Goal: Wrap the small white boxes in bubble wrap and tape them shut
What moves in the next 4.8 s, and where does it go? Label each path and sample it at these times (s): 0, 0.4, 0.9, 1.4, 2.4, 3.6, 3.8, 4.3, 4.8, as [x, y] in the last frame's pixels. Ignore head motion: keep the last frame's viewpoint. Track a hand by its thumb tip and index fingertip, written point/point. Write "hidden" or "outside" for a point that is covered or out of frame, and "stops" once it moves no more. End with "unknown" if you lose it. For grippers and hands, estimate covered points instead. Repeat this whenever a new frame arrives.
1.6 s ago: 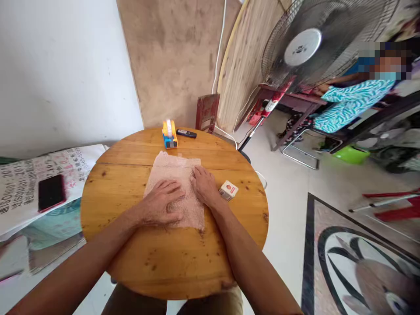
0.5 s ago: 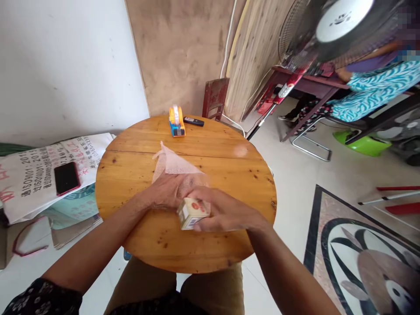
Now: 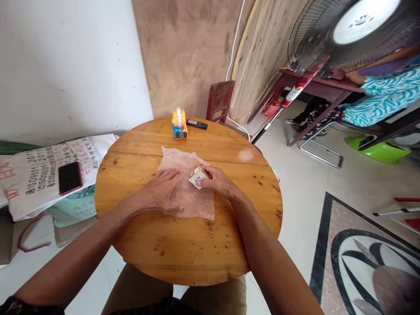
small white box with red logo: [198, 177] [189, 180] stops
sheet of bubble wrap: [186, 184] [184, 189] [183, 188] [184, 188] [191, 172] [189, 171] [189, 171] [189, 169] [191, 168]
left hand: [182, 207]/[187, 172] [179, 204]/[180, 167] [179, 204]/[181, 167] [179, 203]/[182, 168] [186, 178]/[182, 178] [187, 177]/[183, 178] [187, 177]/[183, 178] [187, 177]/[183, 178] [187, 176]/[183, 173]
right hand: [197, 184]/[193, 175] [196, 191]/[190, 180] [194, 193]/[189, 185] [192, 185]/[190, 164] [211, 163]/[203, 158] [201, 177]/[201, 172] [205, 172]/[202, 166] [190, 188]/[189, 174] [188, 189]/[186, 175]

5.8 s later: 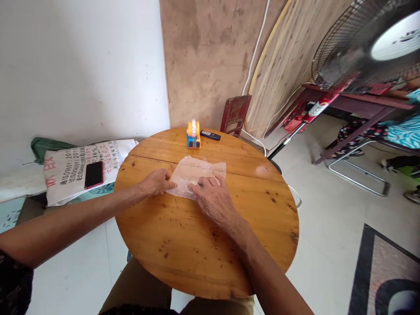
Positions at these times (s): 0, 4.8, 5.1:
small white box with red logo: [192, 188] [205, 191] [204, 191]
sheet of bubble wrap: [196, 179] [207, 181] [206, 181]
left hand: [175, 186]/[169, 185] [196, 190]/[197, 195] [196, 190]/[197, 194]

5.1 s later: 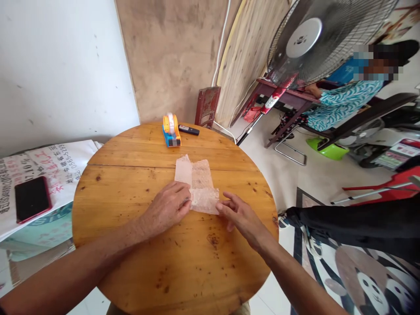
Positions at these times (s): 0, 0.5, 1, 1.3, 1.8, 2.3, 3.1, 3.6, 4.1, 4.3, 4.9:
small white box with red logo: [196, 199] [196, 199] [192, 200] [187, 196] [187, 194] [185, 196] [187, 195] [187, 197] stops
sheet of bubble wrap: [196, 186] [195, 184] [190, 180] [188, 180] [188, 176] [189, 183] stops
left hand: [187, 198]/[189, 203] [189, 198]/[189, 201] [189, 197]/[191, 199] [187, 199]/[192, 183] [187, 196]/[185, 190] [186, 198]/[187, 194] [187, 199]/[192, 182] [188, 198]/[193, 191] stops
right hand: [217, 202]/[222, 191] [208, 194]/[215, 177] [193, 190]/[197, 172] [193, 198]/[191, 178] [191, 208]/[191, 177] [204, 178]/[191, 170] [195, 173]/[190, 174] [196, 169]/[188, 159] unknown

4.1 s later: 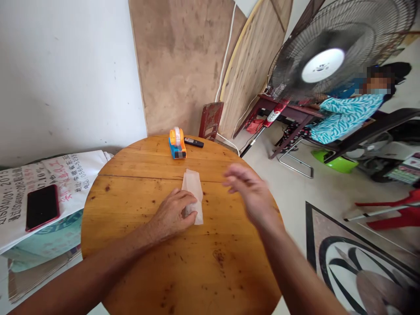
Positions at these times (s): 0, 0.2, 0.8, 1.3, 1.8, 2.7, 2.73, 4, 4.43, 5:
sheet of bubble wrap: [193, 196] [194, 197] [193, 197] [193, 197] [192, 198] [192, 196] [192, 196] [193, 208] [193, 212] [190, 215]
left hand: [193, 211]/[197, 205] [192, 212]/[198, 205] [193, 212]/[198, 205] [192, 212]/[198, 205] [194, 211]/[198, 206] [192, 211]/[197, 205] [192, 211]/[197, 205] [193, 209]/[194, 204] [193, 211]/[192, 209] [185, 225]/[194, 212]

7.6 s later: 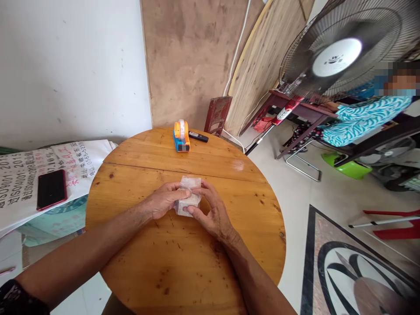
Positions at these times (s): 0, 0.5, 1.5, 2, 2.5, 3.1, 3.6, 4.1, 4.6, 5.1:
small white box with red logo: [188, 201] [189, 202] [196, 214] [194, 210] [190, 207] [188, 205] stops
sheet of bubble wrap: [188, 196] [189, 197] [197, 209] [194, 208] [189, 206] stops
left hand: [195, 192]/[196, 189] [195, 192]/[196, 190] [201, 217]/[203, 205] [198, 206]/[198, 203] [193, 199]/[192, 201] [188, 196]/[189, 198] [190, 195]/[191, 193] [189, 195]/[190, 194] stops
right hand: [189, 208]/[192, 192] [193, 207]/[205, 176] [205, 197]/[203, 190] [205, 196]/[200, 198] [197, 202]/[190, 200] [196, 204]/[189, 202] [196, 210]/[190, 207] [197, 208]/[191, 200] [200, 205]/[199, 191] [194, 211]/[193, 188]

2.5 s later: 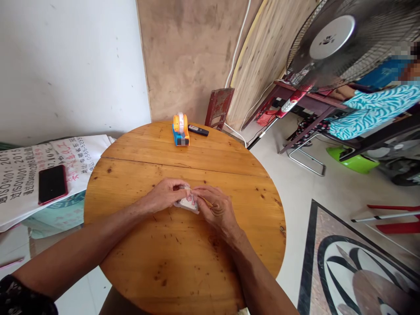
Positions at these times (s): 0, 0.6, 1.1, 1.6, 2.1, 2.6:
left hand: [192, 193]/[191, 196] [187, 190]/[188, 192] [189, 189]/[190, 187] [187, 189]/[189, 189] stops
right hand: [196, 196]/[188, 194] [195, 198]/[188, 196] [195, 204]/[189, 201] [195, 203]/[190, 194] [199, 199]/[198, 185] [193, 205]/[192, 182]

